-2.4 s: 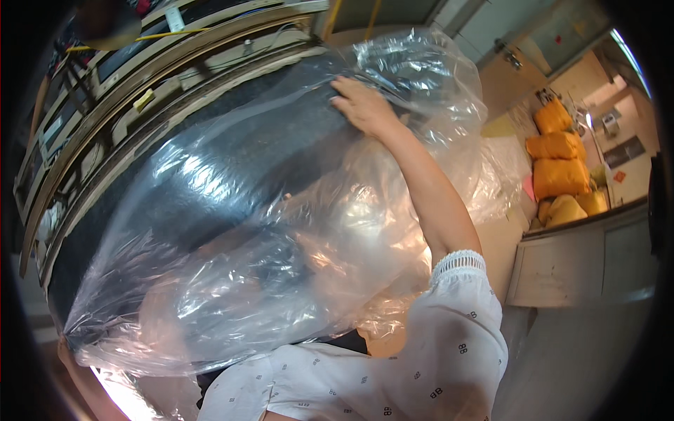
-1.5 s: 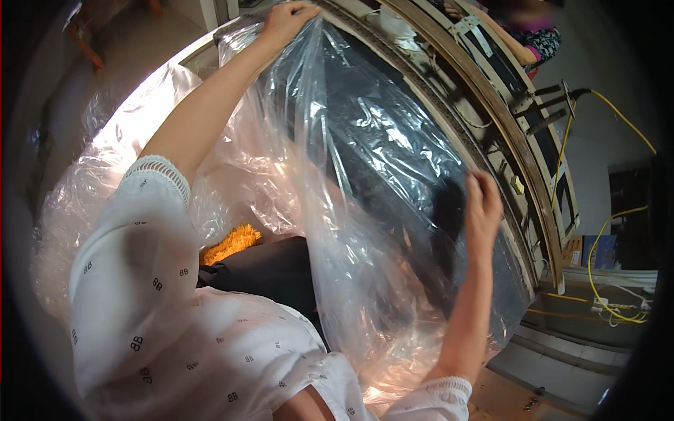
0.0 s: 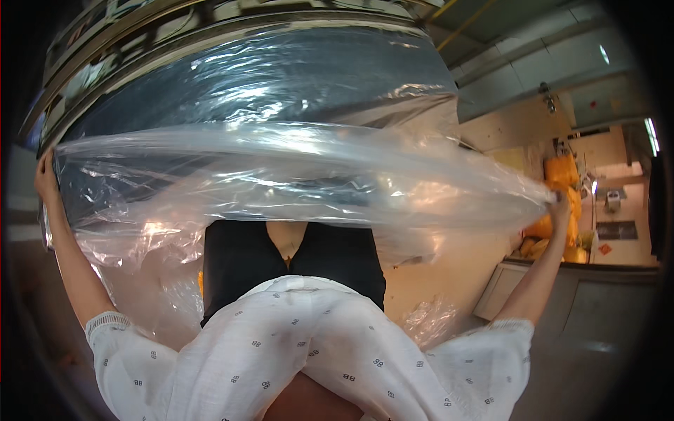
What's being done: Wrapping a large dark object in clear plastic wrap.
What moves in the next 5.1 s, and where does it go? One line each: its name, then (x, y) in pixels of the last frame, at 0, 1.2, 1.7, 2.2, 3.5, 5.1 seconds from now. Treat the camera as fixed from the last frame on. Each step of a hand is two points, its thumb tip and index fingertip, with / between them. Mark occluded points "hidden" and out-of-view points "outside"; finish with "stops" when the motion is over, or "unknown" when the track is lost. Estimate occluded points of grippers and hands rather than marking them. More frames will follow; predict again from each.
large clear plastic sheet: (300, 168) (273, 146) (257, 156) (254, 145) (187, 144) (264, 157)
left hand: (47, 153)/(47, 151) (30, 208)/(30, 205) unknown
right hand: (550, 201)/(554, 189) (396, 39)/(399, 41) (365, 35)/(370, 36) (418, 7)/(415, 4) (416, 26)/(417, 30) (386, 57)/(389, 63)

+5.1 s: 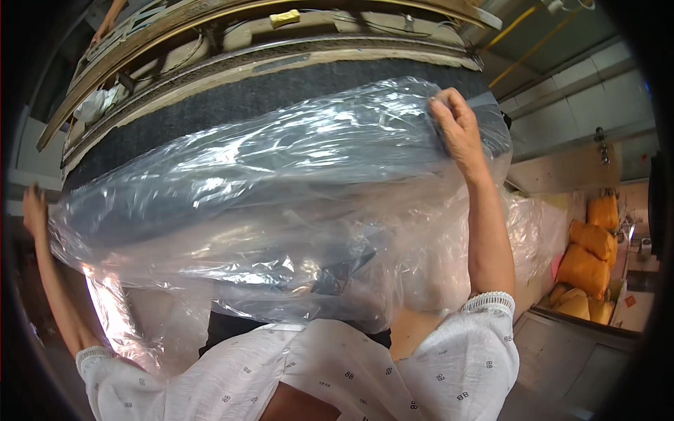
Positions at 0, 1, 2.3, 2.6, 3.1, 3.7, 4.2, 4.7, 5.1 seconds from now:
large clear plastic sheet: (279, 205) (377, 242) (229, 215) (214, 226) (183, 228) (284, 226) (301, 205) (290, 218) (285, 221)
left hand: (35, 186)/(30, 177) (53, 201)/(55, 203) (86, 163)/(88, 162) (83, 165)/(86, 162) (82, 162)/(85, 160) (78, 168)/(80, 165) (66, 206)/(66, 202) (65, 210)/(65, 205) (43, 249)/(42, 241)
right hand: (429, 103)/(433, 111) (571, 172)/(571, 169) (479, 79)/(488, 76) (165, 154)/(165, 138) (196, 135)/(180, 130) (568, 166)/(566, 161) (456, 190)/(462, 186) (436, 110)/(440, 109) (421, 102)/(426, 101)

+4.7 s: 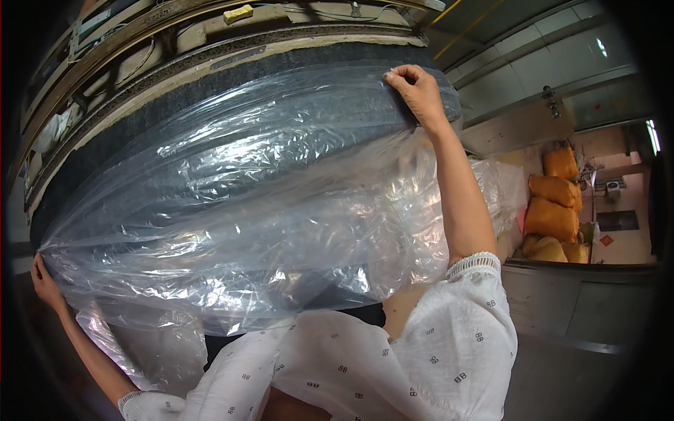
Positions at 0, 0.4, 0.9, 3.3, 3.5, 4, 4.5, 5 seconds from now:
large clear plastic sheet: (263, 205) (258, 209) (248, 203) (300, 236) (315, 229) (358, 211) (347, 215) (347, 222)
right hand: (387, 78)/(390, 77) (372, 72)/(375, 71) (384, 33)/(384, 33) (360, 132)/(355, 117) (369, 143)/(368, 120) (394, 162)/(383, 141) (380, 190)/(390, 185) (511, 164)/(511, 162)

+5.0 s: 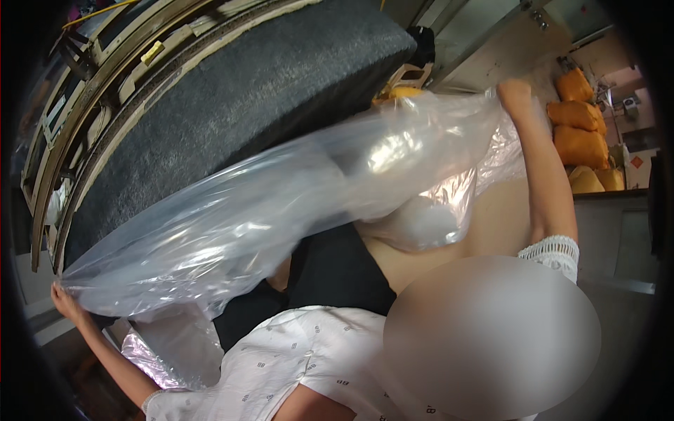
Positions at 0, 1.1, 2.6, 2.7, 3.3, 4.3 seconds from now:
large clear plastic sheet: (290, 200) (231, 178) (142, 285) (150, 278) (247, 182) (232, 185)
left hand: (56, 281)/(56, 279) (74, 289)/(75, 291) (59, 261)/(61, 258) (59, 263)/(61, 261) (67, 242)/(65, 241) (69, 325)/(67, 326)
right hand: (502, 90)/(502, 88) (363, 13)/(371, 6) (566, 216)/(564, 159) (555, 209)/(552, 142) unknown

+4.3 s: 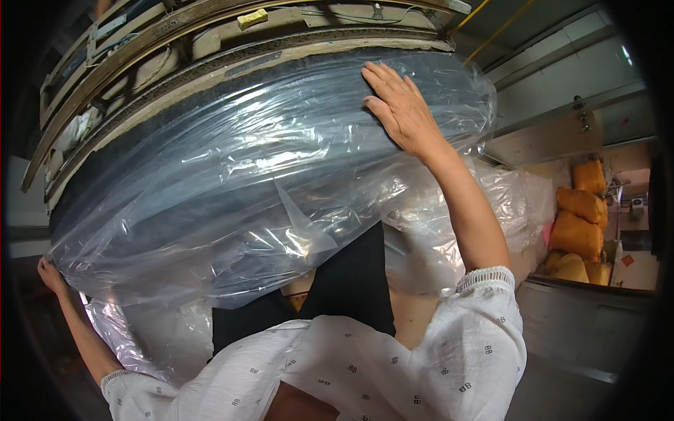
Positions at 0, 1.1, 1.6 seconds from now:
large clear plastic sheet: (269, 179) (212, 194) (199, 180)
left hand: (40, 257)/(38, 256) (44, 226)/(42, 227) (56, 177)/(55, 178)
right hand: (377, 100)/(374, 74) (434, 36)/(432, 29) (434, 34)/(436, 35)

